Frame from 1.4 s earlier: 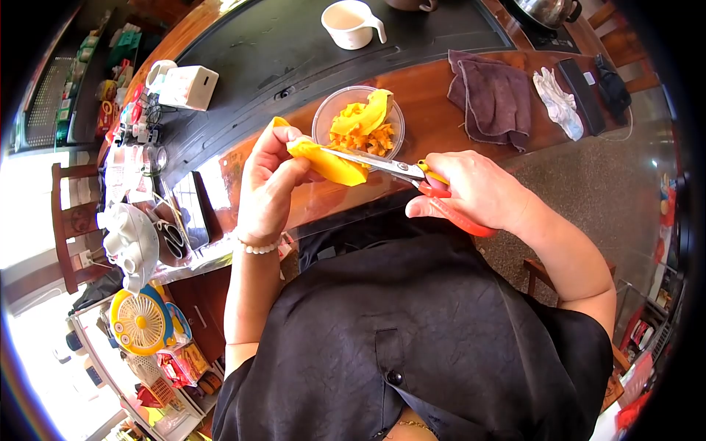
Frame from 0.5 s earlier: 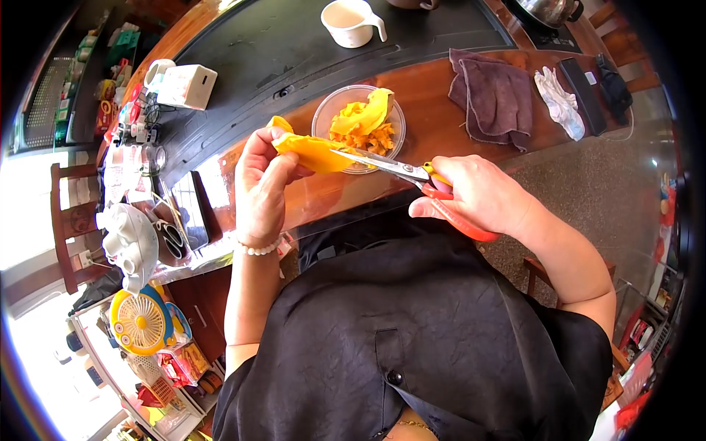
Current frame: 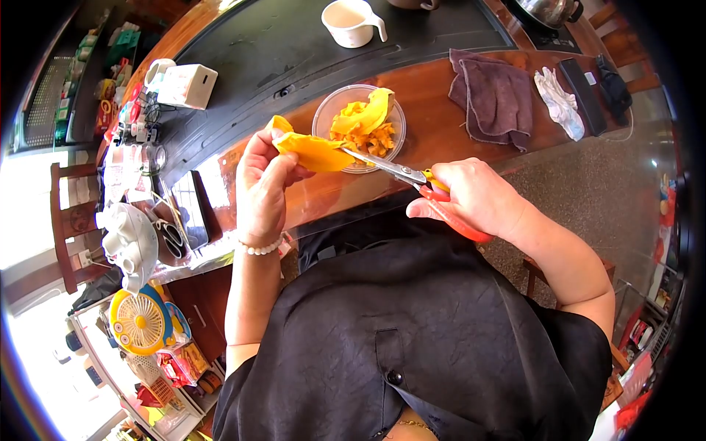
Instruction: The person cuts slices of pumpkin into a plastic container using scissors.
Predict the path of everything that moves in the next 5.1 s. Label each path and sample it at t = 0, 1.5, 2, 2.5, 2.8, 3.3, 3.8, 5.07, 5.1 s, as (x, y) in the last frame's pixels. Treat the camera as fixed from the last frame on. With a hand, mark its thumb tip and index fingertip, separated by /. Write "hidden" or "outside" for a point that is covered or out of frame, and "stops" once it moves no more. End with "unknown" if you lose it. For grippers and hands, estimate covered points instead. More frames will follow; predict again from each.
left hand: (287, 151)/(287, 135) (310, 172)/(299, 156) (302, 169)/(284, 156) (308, 175)/(293, 164) (300, 173)/(283, 162) (309, 175)/(295, 162) (289, 165)/(272, 153) (297, 161)/(290, 146) (297, 161)/(290, 146)
right hand: (412, 217)/(451, 194) (399, 218)/(438, 205) (406, 206)/(436, 211) (401, 192)/(425, 214) (403, 195)/(431, 214) (396, 190)/(418, 216) (403, 186)/(430, 217) (406, 221)/(442, 188) (407, 222)/(442, 186)

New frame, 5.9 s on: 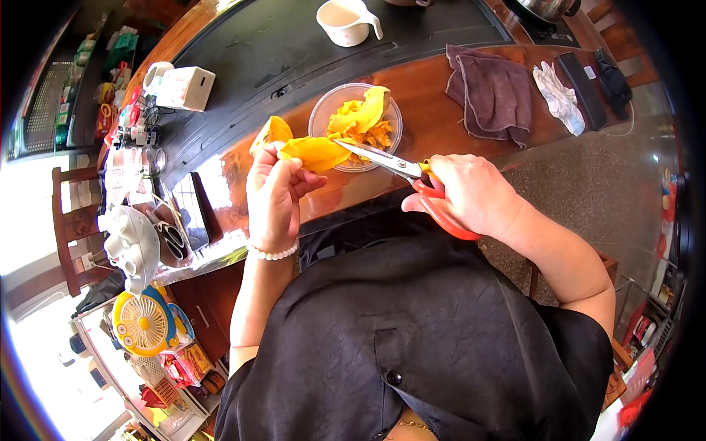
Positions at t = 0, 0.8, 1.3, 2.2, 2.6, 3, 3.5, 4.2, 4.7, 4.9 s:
left hand: (292, 160)/(292, 147) (288, 160)/(280, 144) (300, 168)/(288, 150) (302, 162)/(299, 149) (305, 169)/(292, 157) (303, 178)/(292, 159) (299, 174)/(290, 159) (300, 171)/(286, 159) (309, 178)/(295, 168) (324, 181)/(314, 173)
right hand: (406, 210)/(444, 184) (409, 208)/(446, 189) (400, 210)/(433, 201) (410, 209)/(441, 177) (411, 187)/(425, 201) (401, 196)/(439, 202) (403, 209)/(437, 197) (402, 203)/(431, 200) (403, 194)/(431, 213) (399, 183)/(427, 211)

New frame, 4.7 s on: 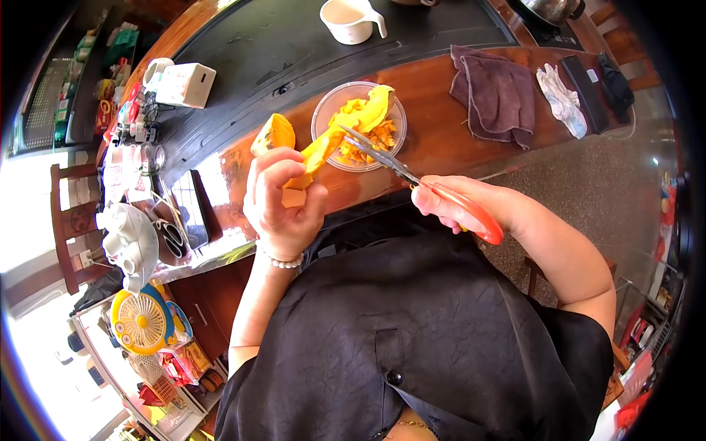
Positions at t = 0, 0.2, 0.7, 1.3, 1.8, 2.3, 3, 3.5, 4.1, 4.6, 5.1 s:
left hand: (313, 178)/(299, 167) (328, 181)/(319, 173) (320, 180)/(307, 169) (319, 181)/(309, 174) (315, 182)/(309, 176) (313, 181)/(311, 177) (314, 182)/(313, 178) (314, 179)/(308, 176) (329, 180)/(328, 176) (324, 178)/(325, 174) (324, 181)/(322, 176)
right hand: (408, 195)/(434, 214) (405, 184)/(431, 213) (411, 178)/(437, 212) (410, 188)/(441, 209) (411, 200)/(447, 209) (412, 206)/(438, 207) (408, 204)/(441, 206) (408, 220)/(448, 197) (403, 199)/(429, 218) (399, 200)/(430, 217) (397, 206)/(433, 217)

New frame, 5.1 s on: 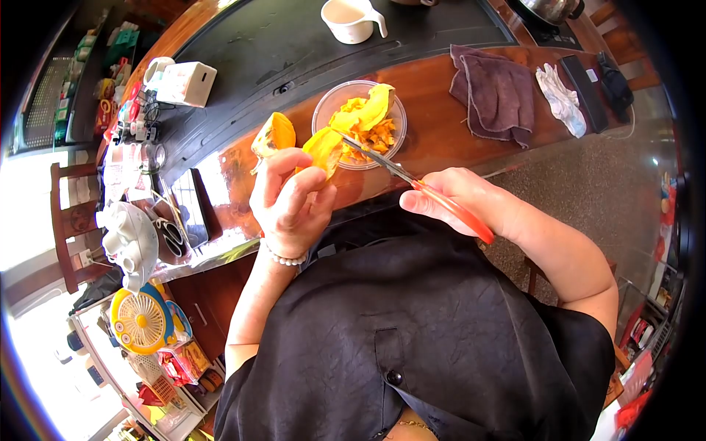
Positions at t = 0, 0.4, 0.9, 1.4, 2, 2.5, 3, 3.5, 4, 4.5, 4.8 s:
red and yellow handled scissors: (410, 180) (418, 176) (417, 176) (414, 181) (417, 182) (419, 180) (420, 177) (421, 171) (419, 168) (417, 172) (420, 174)
left hand: (324, 179)/(322, 174) (309, 175)/(296, 163) (310, 168)/(291, 156) (320, 175)/(305, 164) (312, 170)/(293, 160) (314, 175)/(297, 164) (318, 180)/(313, 177) (314, 167)/(301, 155) stops
right hand: (397, 204)/(432, 215) (411, 206)/(444, 205) (409, 205)/(445, 204) (409, 192)/(432, 215) (407, 206)/(432, 212) (410, 203)/(446, 213) (410, 206)/(442, 207) (418, 224)/(446, 180) (412, 219)/(442, 179) (409, 206)/(451, 193) (413, 209)/(454, 197)

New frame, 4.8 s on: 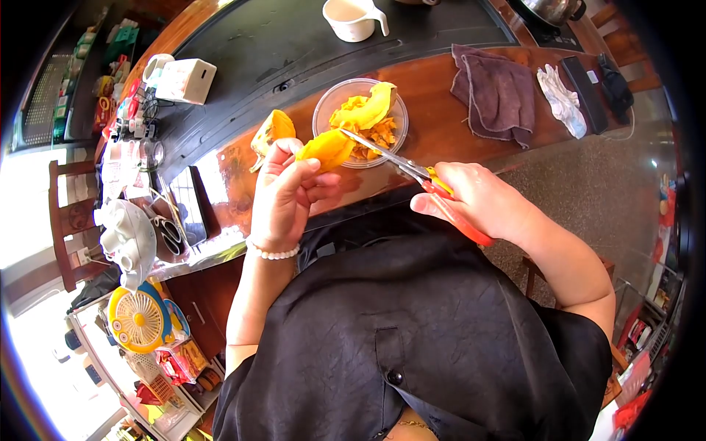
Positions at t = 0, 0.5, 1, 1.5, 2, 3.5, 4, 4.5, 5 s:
thin orange pumpkin slice: (328, 149) (326, 153) (327, 151) (329, 155) (335, 162) (330, 155) (327, 145) (330, 146) (325, 140)
left hand: (311, 161)/(299, 152) (308, 166)/(302, 148) (313, 163)/(301, 148) (318, 163)/(309, 148) (326, 168)/(316, 152) (332, 167)/(317, 151) (321, 161)/(303, 146) (318, 161)/(304, 143) (314, 158)/(299, 141)
right hand: (414, 208)/(454, 196) (411, 210)/(444, 205) (418, 220)/(452, 196) (419, 214)/(453, 177) (422, 208)/(453, 169) (415, 213)/(448, 176) (419, 211)/(453, 186) (417, 215)/(447, 194) (420, 204)/(455, 190)

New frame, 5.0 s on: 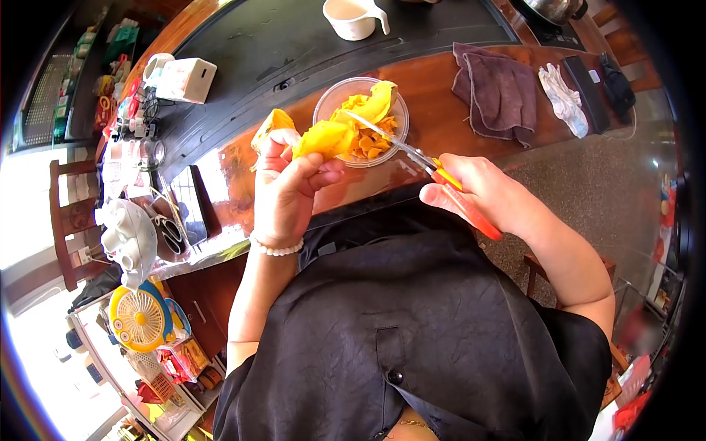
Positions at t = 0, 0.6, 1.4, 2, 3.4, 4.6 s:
right hand: (421, 204)/(457, 189) (412, 212)/(445, 179) (415, 208)/(451, 179) (417, 208)/(455, 185) (412, 206)/(442, 197) (415, 215)/(452, 198)

